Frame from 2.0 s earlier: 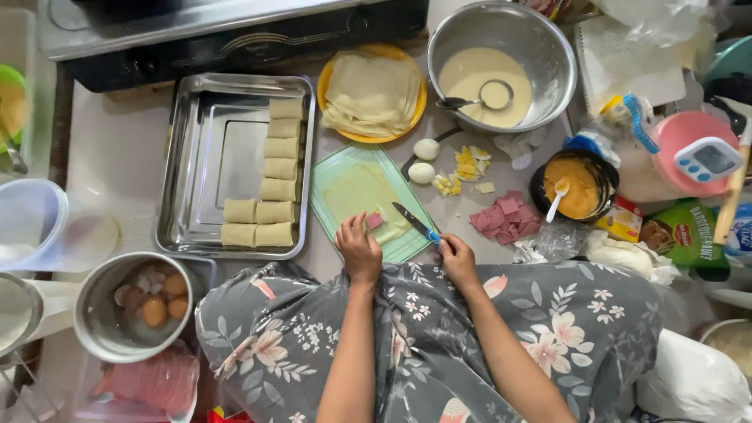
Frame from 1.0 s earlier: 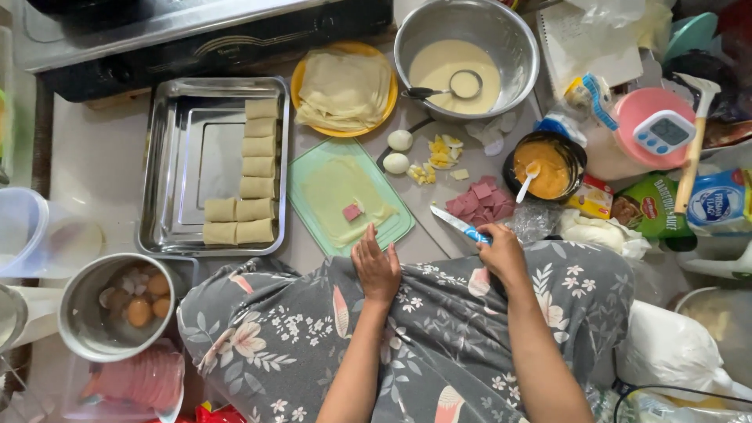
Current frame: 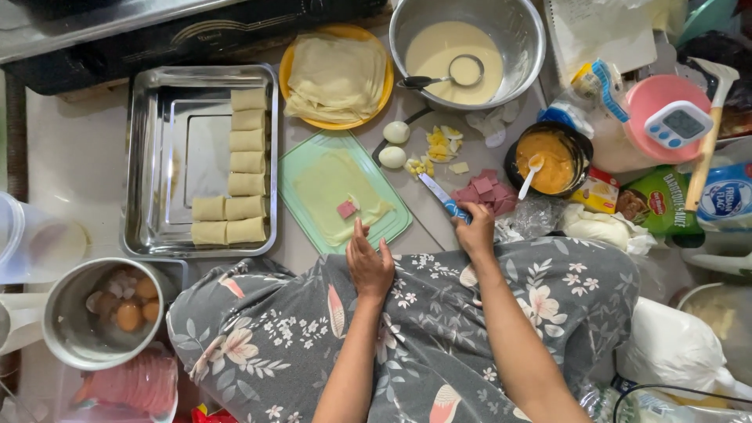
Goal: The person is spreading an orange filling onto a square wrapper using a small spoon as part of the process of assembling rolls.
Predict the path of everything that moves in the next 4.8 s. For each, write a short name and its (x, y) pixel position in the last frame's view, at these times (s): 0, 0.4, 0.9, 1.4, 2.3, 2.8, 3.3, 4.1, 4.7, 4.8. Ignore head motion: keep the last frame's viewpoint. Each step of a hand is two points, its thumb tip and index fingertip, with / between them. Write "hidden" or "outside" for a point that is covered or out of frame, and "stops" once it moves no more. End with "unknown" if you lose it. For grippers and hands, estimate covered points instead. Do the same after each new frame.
small knife with blue handle: (447, 201) (447, 200) (406, 216) (381, 221) (404, 213) (452, 206) (458, 201) (456, 207) (439, 208) (439, 206)
small chunk of boiled egg: hidden (418, 170) (371, 196) (351, 202) stops
left hand: (382, 241)/(358, 219) (380, 243)/(356, 220) (360, 250)/(326, 238) (358, 250)/(327, 235) (359, 248)/(328, 233) (361, 247)/(330, 230) stops
right hand: (453, 220)/(458, 205) (454, 221)/(460, 206) (421, 234)/(419, 218) (399, 231)/(395, 225) (414, 224)/(412, 215) (465, 220)/(460, 218) (472, 218)/(468, 216) (468, 220)/(464, 216) (446, 230)/(452, 216) (444, 229)/(452, 215)

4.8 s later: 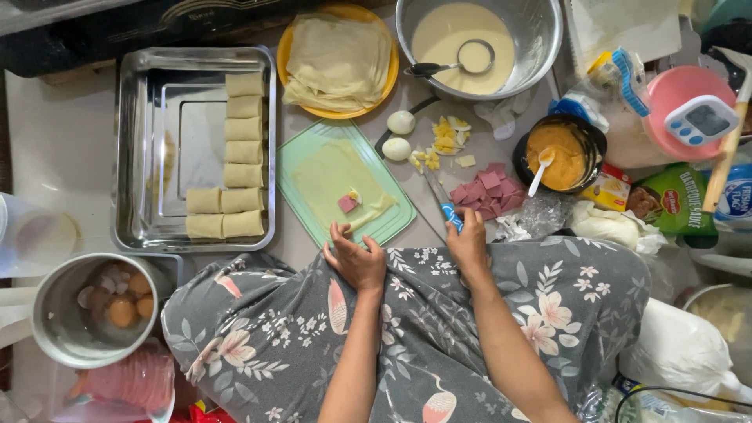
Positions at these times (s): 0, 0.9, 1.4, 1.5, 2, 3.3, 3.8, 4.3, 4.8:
small knife with blue handle: (444, 201) (444, 201) (442, 197) (442, 196) (443, 198) (421, 213) (434, 226) (426, 229) (431, 222)
right hand: (449, 225)/(457, 211) (448, 226)/(458, 212) (446, 224)/(456, 210) (445, 223)/(455, 209) (447, 224)/(457, 211) (432, 231)/(428, 226) (432, 239)/(430, 236) (426, 242)/(422, 238) (431, 235)/(426, 231)

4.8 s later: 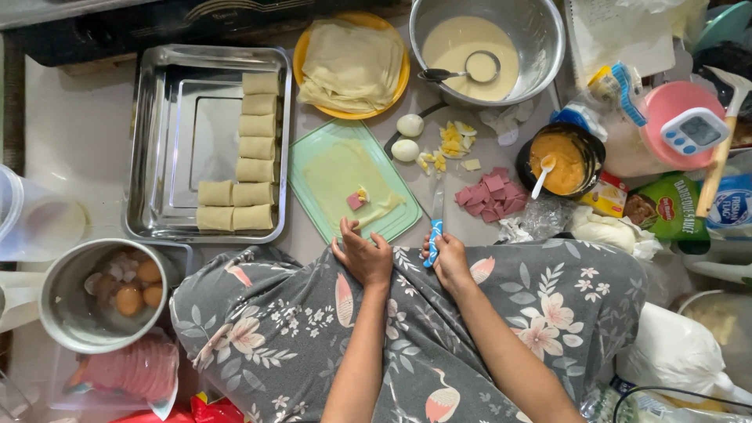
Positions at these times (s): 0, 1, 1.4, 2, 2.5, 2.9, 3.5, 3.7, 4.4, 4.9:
small knife with blue handle: (436, 223) (443, 224) (436, 219) (440, 224) (440, 216) (423, 220) (396, 223) stops
right hand: (436, 236)/(431, 232) (444, 238)/(440, 235) (437, 230)/(434, 228) (442, 239)/(438, 237) (440, 226)/(435, 223) (429, 233)/(425, 226) (409, 241)/(406, 227) stops

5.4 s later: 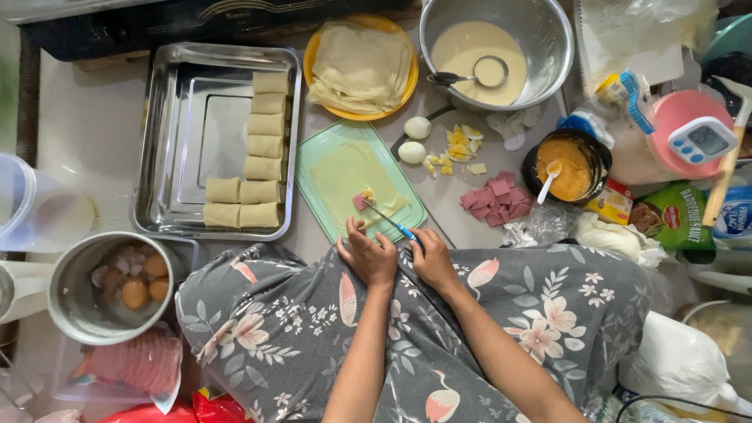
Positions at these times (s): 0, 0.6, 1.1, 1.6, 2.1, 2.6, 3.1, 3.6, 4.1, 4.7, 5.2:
small knife with blue handle: (397, 226) (398, 224) (449, 197) (495, 192) (494, 196) (494, 194) (492, 193) (490, 195) (488, 196) (455, 191) (455, 188)
right hand: (412, 241)/(407, 229) (413, 238)/(408, 228) (459, 213)/(453, 204) (504, 208)/(502, 202) (504, 213)/(499, 208) (504, 210)/(500, 207) (500, 209)/(494, 206) (500, 212)/(494, 208) (494, 209)/(490, 203) (464, 207)/(462, 205) (462, 207)/(463, 200)

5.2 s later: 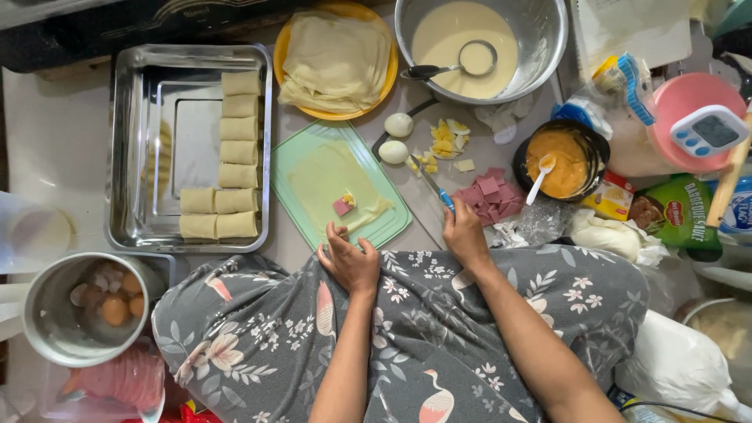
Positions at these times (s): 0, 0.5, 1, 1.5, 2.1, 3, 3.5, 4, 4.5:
small knife with blue handle: (438, 190) (453, 183) (465, 178) (491, 174) stops
left hand: (360, 244)/(332, 222) (363, 244)/(338, 222) (411, 205)/(403, 180) (438, 166)/(435, 145) (476, 136)/(453, 112) (473, 135)/(457, 106) (470, 132)/(454, 103) (475, 133)/(459, 112) (470, 136)/(459, 113)
right hand: (446, 210)/(447, 203) (457, 200)/(459, 193) (469, 193)/(469, 187) (489, 191)/(491, 187) (490, 190)/(491, 185) (486, 194)/(486, 190) (486, 195)/(486, 190) (488, 193)/(487, 185) (490, 193)/(489, 184)

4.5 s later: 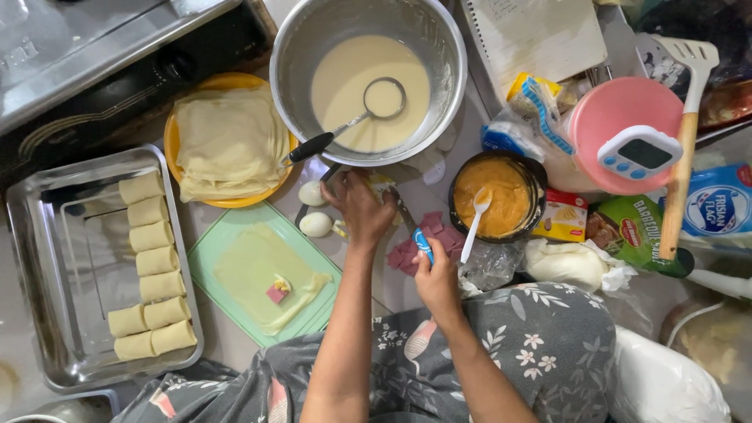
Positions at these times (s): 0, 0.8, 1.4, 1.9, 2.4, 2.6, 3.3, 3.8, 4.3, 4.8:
small knife with blue handle: (415, 230) (417, 225) (419, 231) (420, 234) (420, 235) (421, 235) (382, 272) (378, 274) (376, 271) (374, 269)
left hand: (386, 197)/(367, 176) (372, 203)/(363, 172) (384, 209)/(376, 188) (383, 196)/(383, 191) (381, 197)/(380, 198) (375, 212)/(372, 209) (341, 273)/(338, 275) (352, 272)/(345, 275) (351, 264)/(345, 268) (353, 265)/(345, 268)
right hand: (422, 254)/(420, 242) (424, 249)/(423, 240) (425, 254)/(424, 247) (426, 256)/(425, 249) (426, 256)/(426, 250) (426, 256)/(425, 250) (397, 294)/(396, 280) (392, 294)/(391, 279) stops

